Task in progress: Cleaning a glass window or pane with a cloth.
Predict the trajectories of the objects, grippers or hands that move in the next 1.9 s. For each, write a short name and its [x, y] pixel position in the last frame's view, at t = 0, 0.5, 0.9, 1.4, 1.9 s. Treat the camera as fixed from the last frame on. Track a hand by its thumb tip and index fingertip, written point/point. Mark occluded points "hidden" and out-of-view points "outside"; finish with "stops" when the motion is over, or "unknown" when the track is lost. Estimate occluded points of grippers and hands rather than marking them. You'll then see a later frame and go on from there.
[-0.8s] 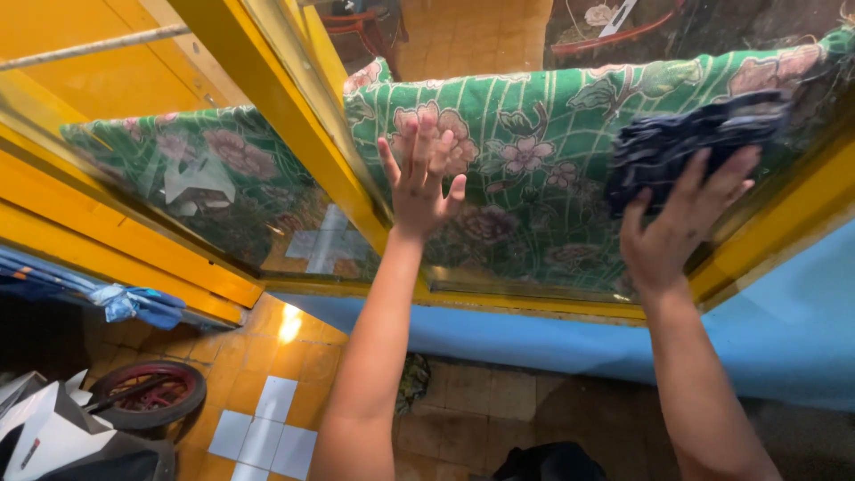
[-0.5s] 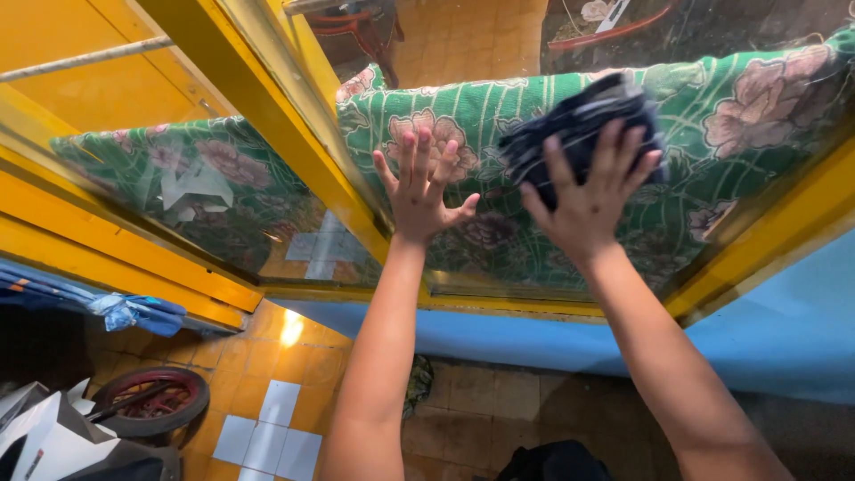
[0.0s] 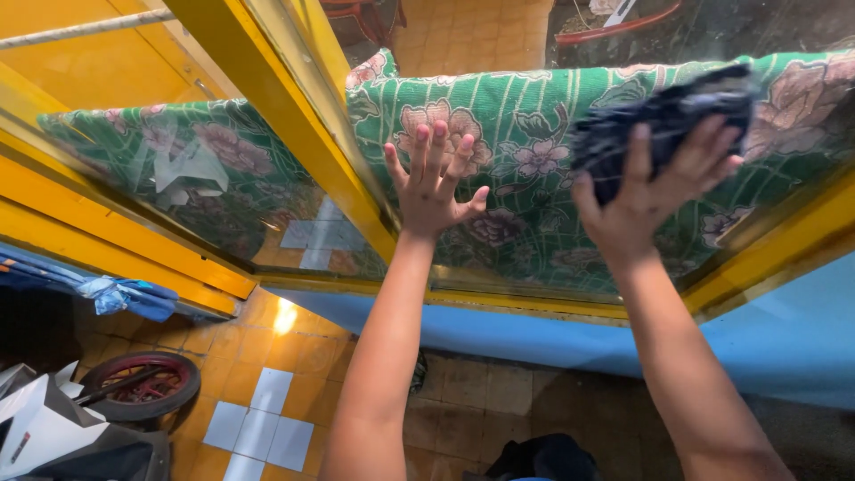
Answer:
dark navy checkered cloth: [661, 130] [638, 175] [534, 193] [472, 162] [455, 146]
left hand: [487, 184]/[468, 137] [480, 183]/[463, 136] [452, 201]/[497, 182] [440, 187]/[421, 136] [462, 175]/[445, 140]
right hand: [586, 172]/[645, 131] [623, 188]/[739, 141] [545, 191]/[550, 190] [503, 242]/[486, 215] [477, 157]/[491, 136]

